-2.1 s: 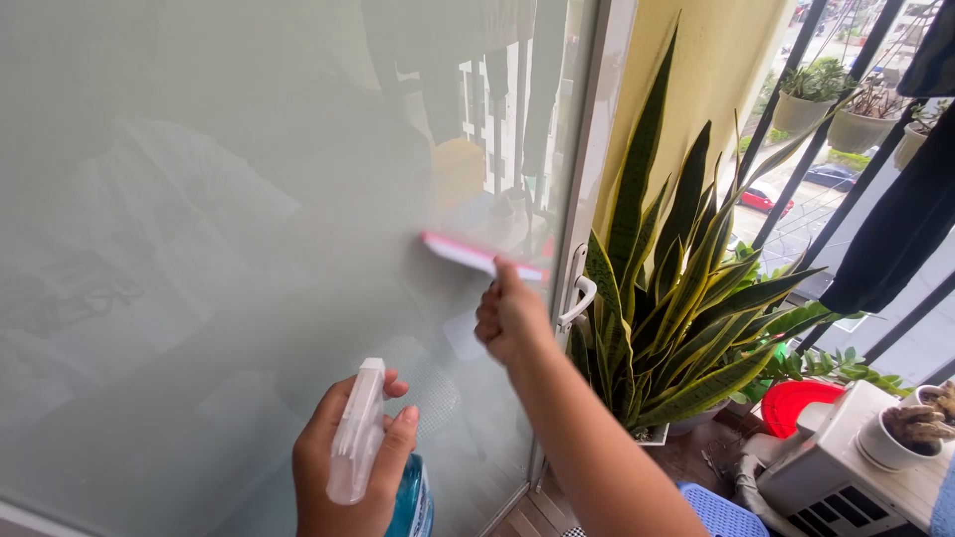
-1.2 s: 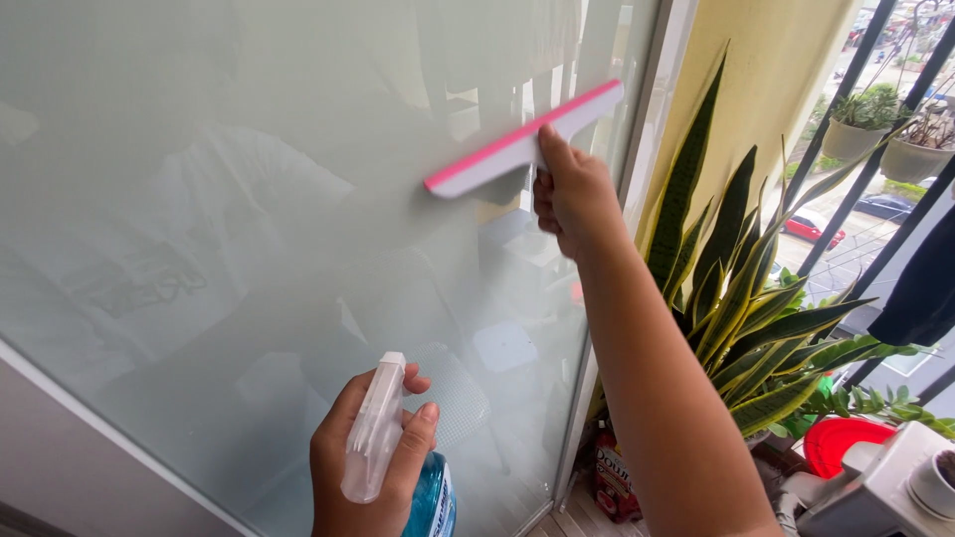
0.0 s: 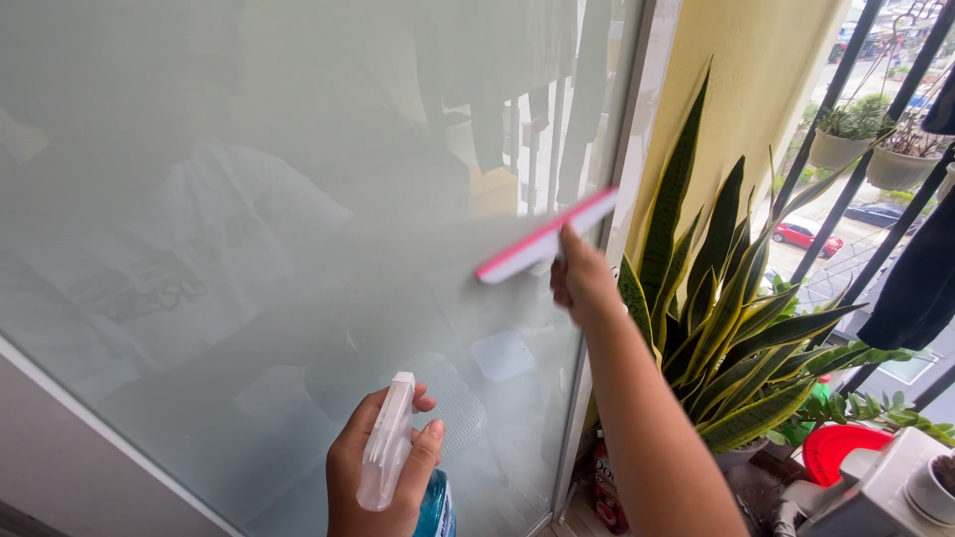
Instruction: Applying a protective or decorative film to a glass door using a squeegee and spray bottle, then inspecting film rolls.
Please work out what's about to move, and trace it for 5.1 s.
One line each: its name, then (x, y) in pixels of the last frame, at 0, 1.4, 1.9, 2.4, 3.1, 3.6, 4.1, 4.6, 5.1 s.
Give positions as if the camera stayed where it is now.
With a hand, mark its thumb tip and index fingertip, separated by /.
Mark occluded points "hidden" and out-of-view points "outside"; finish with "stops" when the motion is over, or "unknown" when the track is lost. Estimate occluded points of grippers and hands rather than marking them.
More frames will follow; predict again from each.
white squeegee with pink blade: (554, 240) (521, 318) (458, 205) (511, 341) (604, 273) (513, 354) (415, 447) (247, 506) (435, 409)
spray bottle of blue liquid: (403, 470) (401, 501) (354, 517) (403, 517) (403, 521) outside outside outside outside
left hand: (438, 426)/(426, 394) (436, 450)/(427, 418) (387, 460)/(378, 432) (438, 466)/(428, 435) (434, 477)/(423, 451) (428, 504)/(414, 475) outside outside outside
right hand: (567, 225)/(562, 262) (531, 311)/(542, 345) (465, 197)/(492, 240) (521, 333)/(531, 368) (608, 292)/(610, 309) (523, 361)/(510, 392) (414, 482)/(461, 480) (258, 531)/(311, 525) (430, 424)/(462, 439)

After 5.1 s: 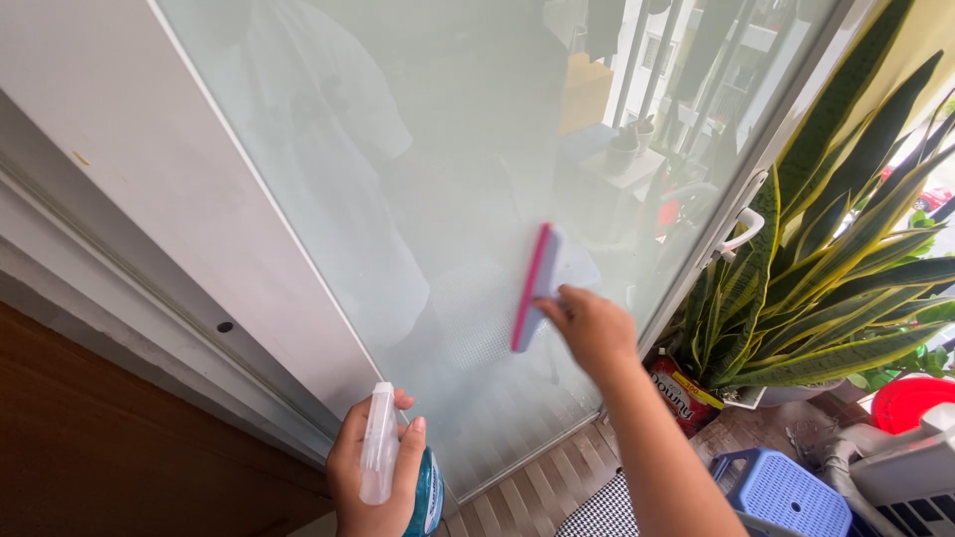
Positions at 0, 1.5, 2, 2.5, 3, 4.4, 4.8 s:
white squeegee with pink blade: (540, 291) (481, 247) (555, 253) (635, 243) (613, 281) (710, 230) (592, 307)
spray bottle of blue liquid: (394, 465) (402, 435) (408, 418) (479, 410) (512, 397) (516, 422) (520, 428)
left hand: (417, 422)/(407, 404) (422, 382)/(406, 357) (428, 390)/(417, 370) (501, 380)/(492, 362) (534, 374)/(521, 354) (542, 397)/(526, 373) (545, 405)/(534, 377)
right hand: (536, 303)/(564, 322) (479, 278)/(519, 297) (554, 260)/(588, 292) (651, 237)/(650, 276) (627, 276)/(618, 307) (697, 245)/(697, 261) (593, 318)/(589, 340)

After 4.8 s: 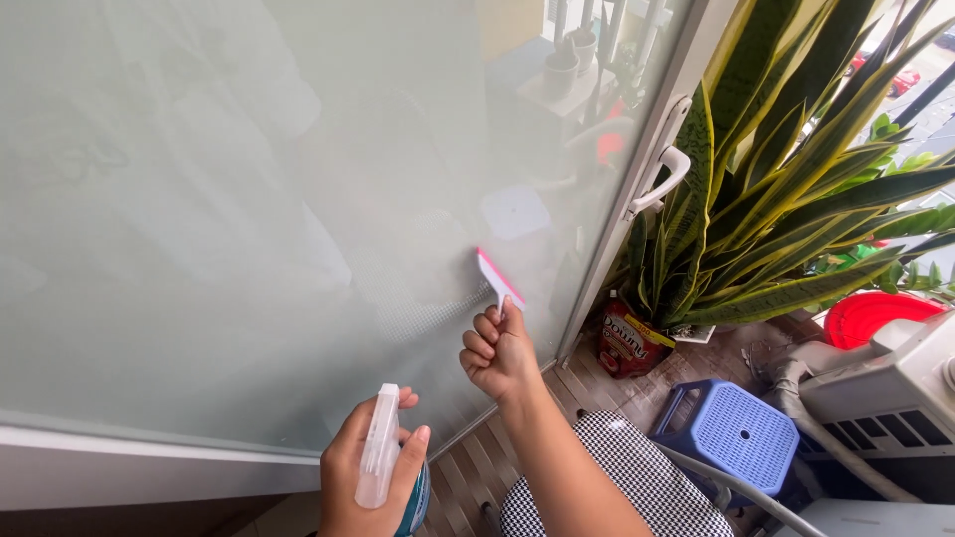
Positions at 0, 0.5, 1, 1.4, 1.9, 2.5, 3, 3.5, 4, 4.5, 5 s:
white squeegee with pink blade: (500, 283) (629, 183) (635, 163) (522, 247) (646, 117) (574, 166) (687, 80) (630, 109) (552, 172) (479, 217) (446, 258)
spray bottle of blue liquid: (389, 467) (381, 476) (365, 465) (391, 447) (372, 458) (349, 472) (344, 467) (338, 462) (352, 465) (322, 482) (302, 506)
left hand: (423, 432)/(410, 398) (414, 436)/(401, 405) (396, 422)/(380, 388) (420, 405)/(404, 371) (404, 412)/(388, 377) (383, 425)/(367, 387) (378, 418)/(362, 382) (370, 412)/(354, 375) (386, 416)/(371, 374) (356, 428)/(337, 391) (327, 455)/(308, 413)
right hand: (504, 295)/(498, 324) (632, 208)/(625, 231) (623, 192)/(622, 210) (538, 256)/(539, 286) (619, 164)/(633, 177) (573, 196)/(576, 229) (666, 131)/(683, 152) (634, 145)/(632, 176) (580, 170)/(573, 231) (486, 222)/(509, 264) (452, 282)/(483, 320)

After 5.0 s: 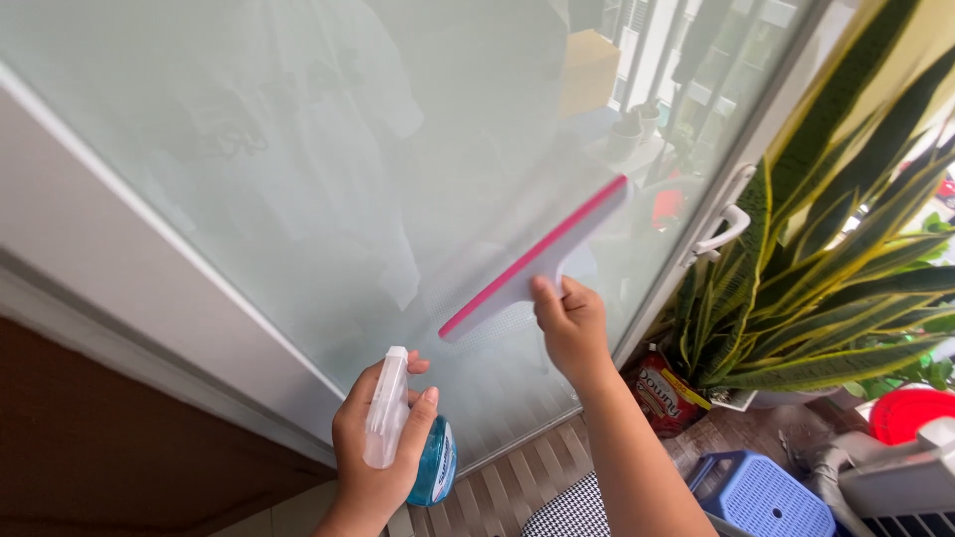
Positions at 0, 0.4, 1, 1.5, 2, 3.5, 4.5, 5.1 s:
white squeegee with pink blade: (537, 261) (322, 306) (315, 301) (492, 282) (264, 255) (525, 291) (437, 353) (372, 389)
spray bottle of blue liquid: (404, 430) (326, 453) (310, 458) (334, 460) (292, 451) (392, 433) (343, 468) (321, 503)
left hand: (430, 393)/(417, 359) (349, 409)/(333, 384) (335, 411)/(319, 382) (362, 412)/(351, 384) (321, 397)/(302, 366) (420, 395)/(406, 367) (354, 430)/(343, 412) (338, 460)/(326, 439)
right hand: (539, 281)/(559, 317) (346, 343)/(397, 348) (338, 325)/(390, 334) (493, 306)/(531, 333) (295, 290)/(355, 304) (534, 286)/(548, 328) (430, 380)/(469, 382) (376, 412)/(406, 422)

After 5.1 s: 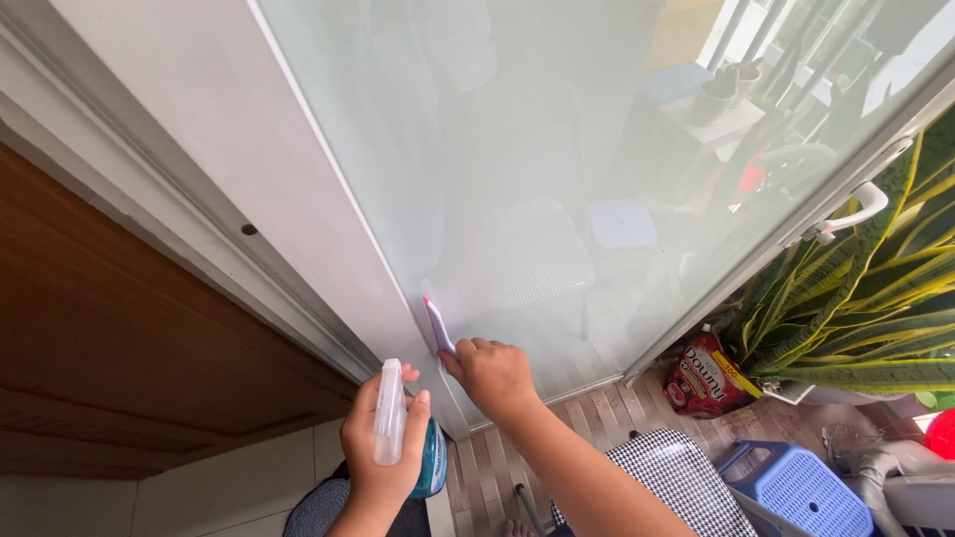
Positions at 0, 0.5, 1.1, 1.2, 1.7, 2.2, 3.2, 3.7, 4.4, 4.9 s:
white squeegee with pink blade: (440, 331) (559, 305) (438, 297) (477, 290) (525, 317) (435, 346) (436, 294) (500, 262) (650, 233) (439, 269)
spray bottle of blue liquid: (404, 433) (421, 432) (420, 427) (421, 425) (428, 433) (413, 430) (422, 401) (409, 396) (490, 398) (468, 387)
left hand: (422, 395)/(410, 373) (440, 393)/(426, 370) (439, 385)/(424, 361) (440, 384)/(425, 361) (450, 396)/(442, 374) (440, 398)/(433, 376) (445, 363)/(430, 335) (432, 357)/(419, 333) (516, 363)/(503, 335) (481, 352)/(459, 326)
right hand: (442, 354)/(471, 367) (551, 326)/(582, 347) (444, 319)/(482, 326) (480, 311)/(509, 306) (526, 337)/(553, 338) (454, 361)/(467, 362) (451, 316)/(482, 326) (505, 284)/(530, 282) (643, 259)/(648, 288) (460, 305)/(499, 314)

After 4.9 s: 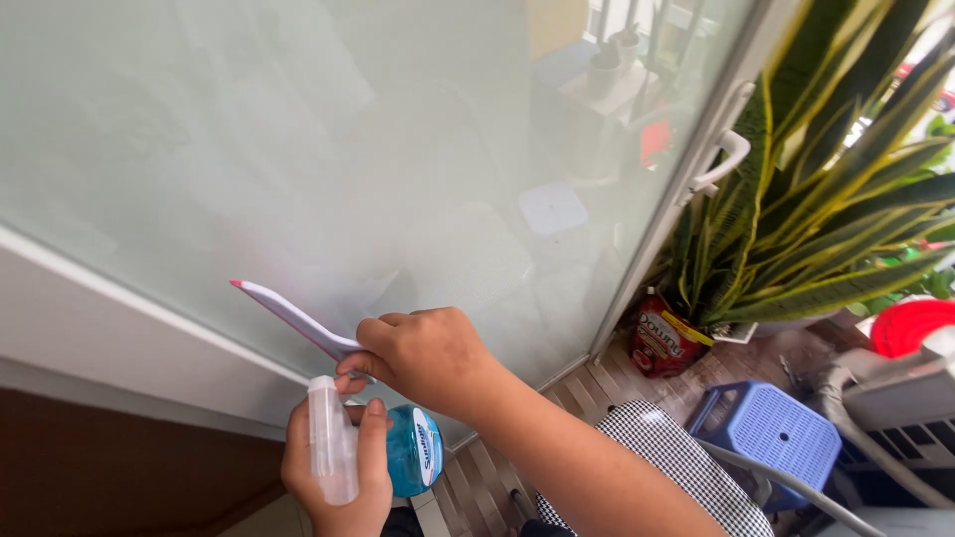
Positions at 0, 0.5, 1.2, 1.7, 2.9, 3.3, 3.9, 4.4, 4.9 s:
white squeegee with pink blade: (310, 328) (389, 273) (593, 190) (551, 286) (633, 227) (577, 277) (621, 225) (571, 264) (542, 285)
spray bottle of blue liquid: (367, 446) (330, 462) (407, 443) (404, 443) (423, 434) (442, 429) (419, 449) (437, 447) (411, 458)
left hand: (374, 405)/(347, 383) (333, 415)/(309, 395) (420, 398)/(399, 373) (418, 402)/(397, 382) (445, 400)/(428, 379) (463, 397)/(449, 374) (440, 414)/(423, 392) (458, 411)/(442, 389) (432, 421)/(414, 397)
right hand: (342, 360)/(391, 357) (399, 303)/(426, 285) (615, 190)/(606, 234) (561, 284)/(554, 316) (637, 241)/(634, 264) (580, 288)/(581, 309) (629, 239)/(621, 260) (597, 268)/(583, 302) (546, 287)/(544, 317)

